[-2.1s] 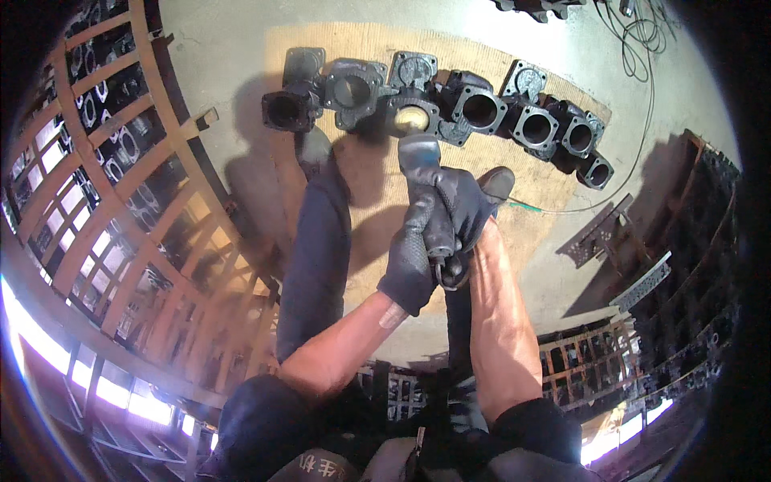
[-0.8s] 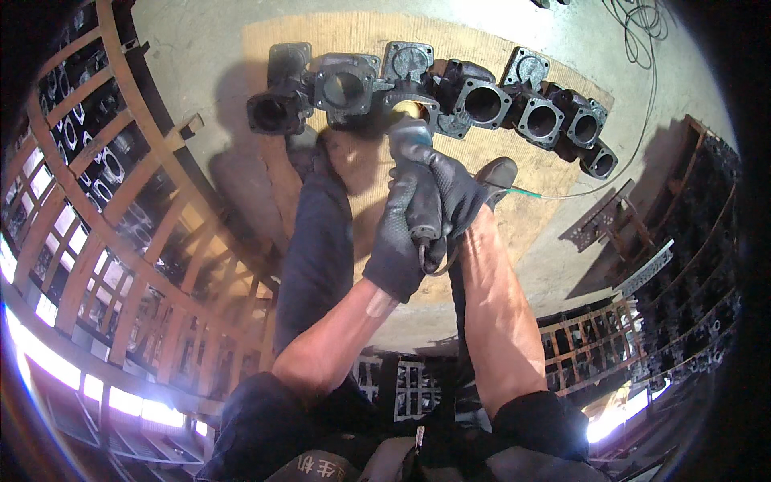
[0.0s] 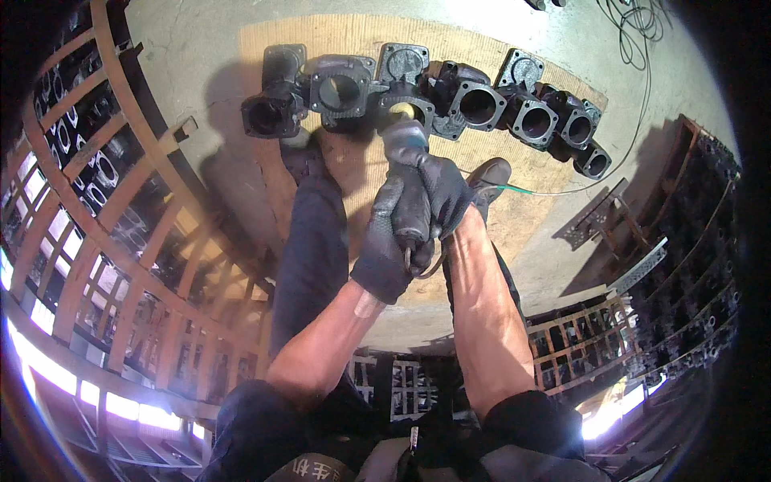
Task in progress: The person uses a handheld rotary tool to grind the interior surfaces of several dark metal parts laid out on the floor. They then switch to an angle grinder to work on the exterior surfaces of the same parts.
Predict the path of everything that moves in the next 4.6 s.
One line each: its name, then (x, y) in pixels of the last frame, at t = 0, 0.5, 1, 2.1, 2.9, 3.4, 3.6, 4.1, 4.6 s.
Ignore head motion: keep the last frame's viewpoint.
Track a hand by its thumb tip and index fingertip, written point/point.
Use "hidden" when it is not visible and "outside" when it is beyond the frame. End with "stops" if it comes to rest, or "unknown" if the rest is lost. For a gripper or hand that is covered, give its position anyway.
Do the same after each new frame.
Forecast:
handheld rotary grinder with brass wire brush: (410, 176) (413, 186) (412, 186) (410, 188) (415, 196) (417, 180) (417, 176) (415, 183) (420, 190)
left hand: (390, 181)/(422, 192) (398, 195)/(432, 206) (394, 193)/(433, 208) (391, 199)/(431, 215) (398, 214)/(428, 219) (393, 188)/(426, 206) (393, 185)/(427, 205) (390, 192)/(423, 212) (402, 191)/(438, 231)
right hand: (404, 155)/(396, 165) (400, 170)/(400, 181) (400, 163)/(398, 182) (397, 171)/(398, 186) (402, 187)/(402, 196) (400, 164)/(398, 177) (403, 164)/(396, 170) (401, 163)/(395, 176) (411, 165)/(403, 167)

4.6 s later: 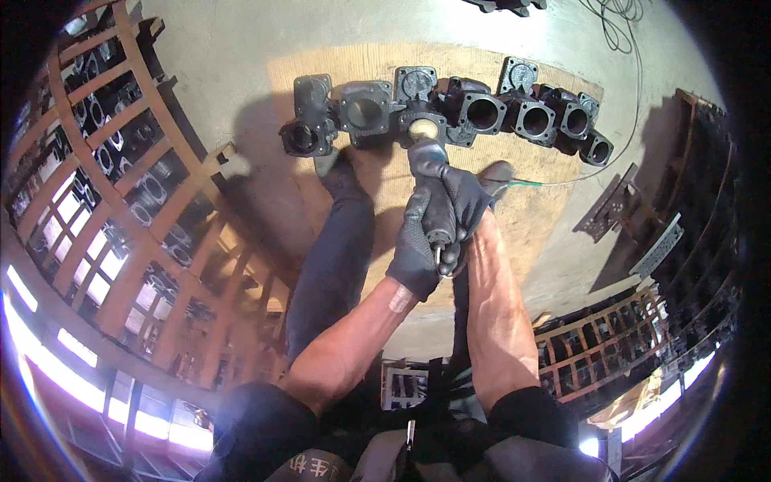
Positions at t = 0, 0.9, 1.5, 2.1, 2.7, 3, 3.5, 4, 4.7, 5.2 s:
handheld rotary grinder with brass wire brush: (434, 188) (375, 194) (359, 174) (362, 176) (355, 172) (357, 169) (355, 163) (357, 169) (360, 160) (360, 171)
left hand: (417, 189)/(450, 219) (360, 212)/(393, 220) (340, 180)/(374, 196) (344, 186)/(380, 199) (338, 180)/(365, 191) (338, 176)/(369, 191) (336, 169)/(368, 188) (337, 181)/(372, 209) (343, 164)/(375, 168) (342, 182)/(375, 187)
right hand: (425, 169)/(419, 172) (370, 175)/(363, 187) (352, 164)/(353, 167) (354, 159)/(351, 175) (348, 156)/(343, 167) (346, 161)/(347, 166) (348, 149)/(349, 159) (349, 154)/(350, 167) (353, 142)/(356, 153) (345, 153)/(353, 167)

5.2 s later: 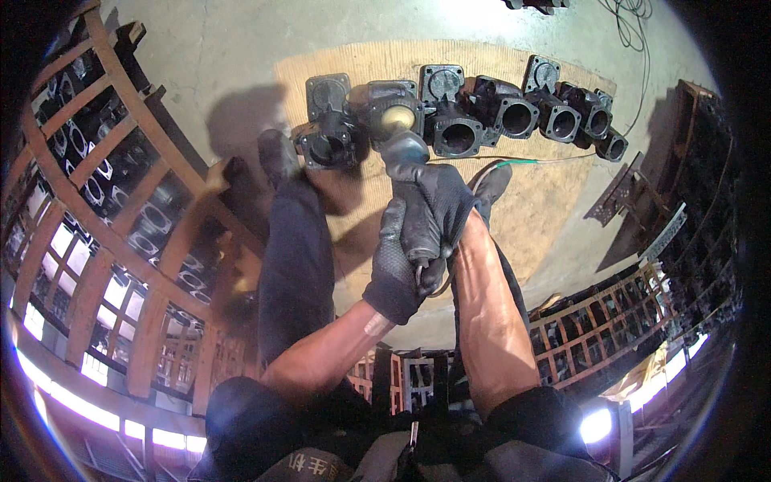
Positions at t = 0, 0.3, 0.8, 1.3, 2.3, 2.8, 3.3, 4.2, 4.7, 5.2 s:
handheld rotary grinder with brass wire brush: (412, 189) (410, 190) (430, 206) (416, 195) (413, 185) (414, 197) (412, 195) (415, 187) (414, 177) (409, 185)
left hand: (394, 202)/(432, 207) (395, 207)/(433, 208) (417, 239)/(443, 237) (406, 215)/(431, 214) (405, 198)/(426, 198) (404, 222)/(429, 222) (403, 217)/(426, 223) (404, 205)/(431, 222) (403, 196)/(425, 209) (398, 196)/(426, 210)
right hand: (394, 169)/(399, 182) (395, 171)/(394, 186) (417, 191)/(412, 202) (395, 190)/(397, 191) (398, 174)/(395, 181) (394, 194)/(400, 198) (396, 194)/(401, 192) (395, 177)/(395, 186) (392, 161)/(392, 171) (393, 167)/(394, 177)

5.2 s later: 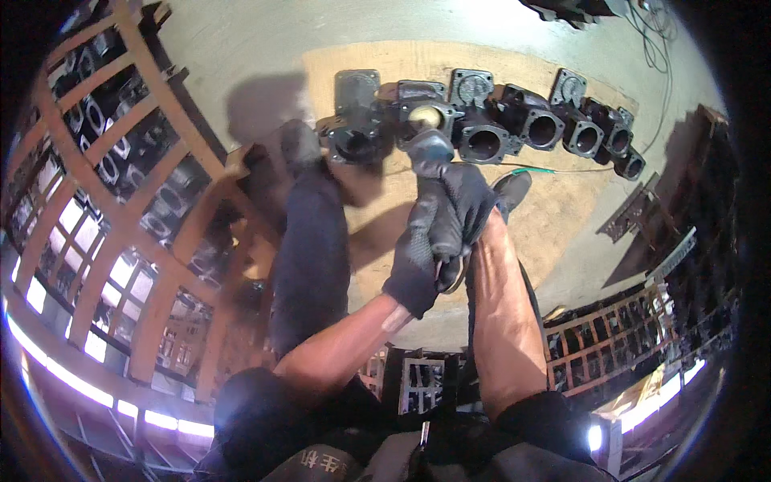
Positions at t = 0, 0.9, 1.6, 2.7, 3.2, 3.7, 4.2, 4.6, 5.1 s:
handheld rotary grinder with brass wire brush: (437, 187) (372, 217) (368, 215) (356, 213) (355, 200) (360, 200) (353, 207) (353, 209) (357, 199)
left hand: (426, 197)/(452, 213) (359, 242)/(388, 241) (350, 236)/(378, 241) (333, 226)/(370, 241) (333, 212)/(366, 229) (336, 214)/(367, 226) (331, 223)/(360, 240) (333, 225)/(360, 244) (335, 215)/(367, 223)
right hand: (422, 167)/(421, 177) (363, 217)/(361, 209) (363, 218)/(358, 207) (346, 210)/(342, 203) (351, 207)/(345, 187) (352, 203)/(346, 187) (352, 212)/(349, 199) (351, 211)/(347, 200) (352, 194)/(348, 192)

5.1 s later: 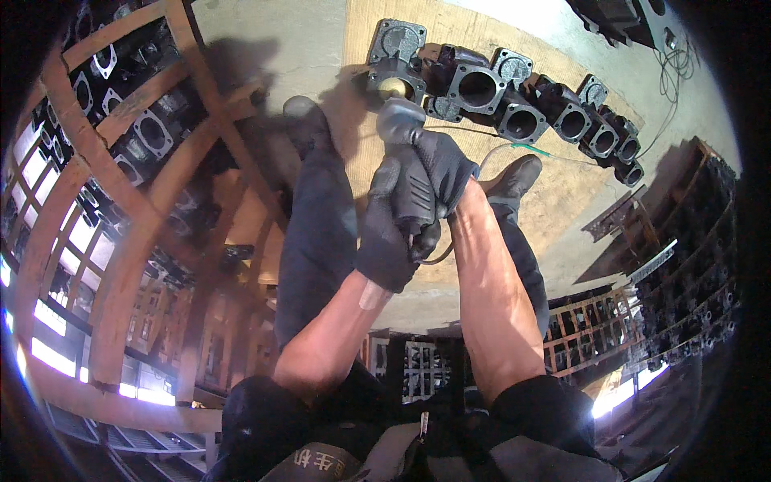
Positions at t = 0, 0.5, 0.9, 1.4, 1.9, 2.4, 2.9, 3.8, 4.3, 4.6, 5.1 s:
handheld rotary grinder with brass wire brush: (407, 153) (408, 165) (409, 152) (410, 166) (408, 171) (406, 160) (403, 173) (408, 167) (401, 151) (402, 159) (411, 164)
left hand: (391, 166)/(425, 181) (388, 181)/(423, 204) (392, 161)/(425, 178) (393, 183)/(424, 204) (388, 188)/(424, 207) (390, 175)/(422, 198) (383, 191)/(421, 206) (390, 181)/(426, 205) (385, 163)/(420, 188) (386, 172)/(421, 200) (404, 179)/(433, 200)
right hand: (395, 148)/(387, 146) (394, 169)/(390, 164) (396, 150)/(391, 147) (395, 164)/(391, 164) (392, 172)/(387, 166) (394, 164)/(394, 164) (390, 175)/(387, 169) (391, 174)/(387, 159) (387, 155)/(380, 144) (387, 159)/(380, 152) (403, 151)/(394, 159)

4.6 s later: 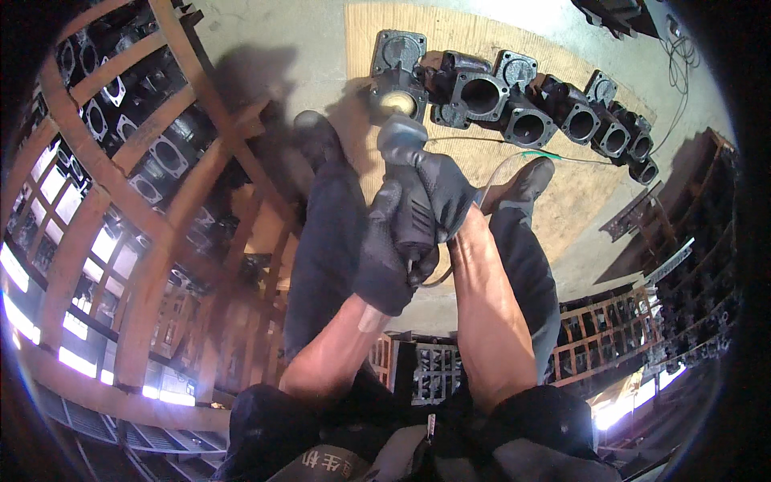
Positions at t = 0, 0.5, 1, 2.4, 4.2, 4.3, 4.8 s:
handheld rotary grinder with brass wire brush: (407, 174) (417, 178) (547, 209) (536, 257) (416, 176) stops
left hand: (390, 188)/(424, 215) (408, 195)/(437, 214) (549, 284)/(528, 265) (536, 319)/(514, 297) (432, 202)/(429, 221) (429, 195)/(432, 213) (418, 194)/(434, 205)
right hand: (394, 173)/(388, 165) (409, 165)/(402, 172) (534, 195)/(522, 194) (542, 255)/(532, 241) (418, 139)/(405, 153) (419, 137)/(408, 149) (410, 142)/(404, 152)

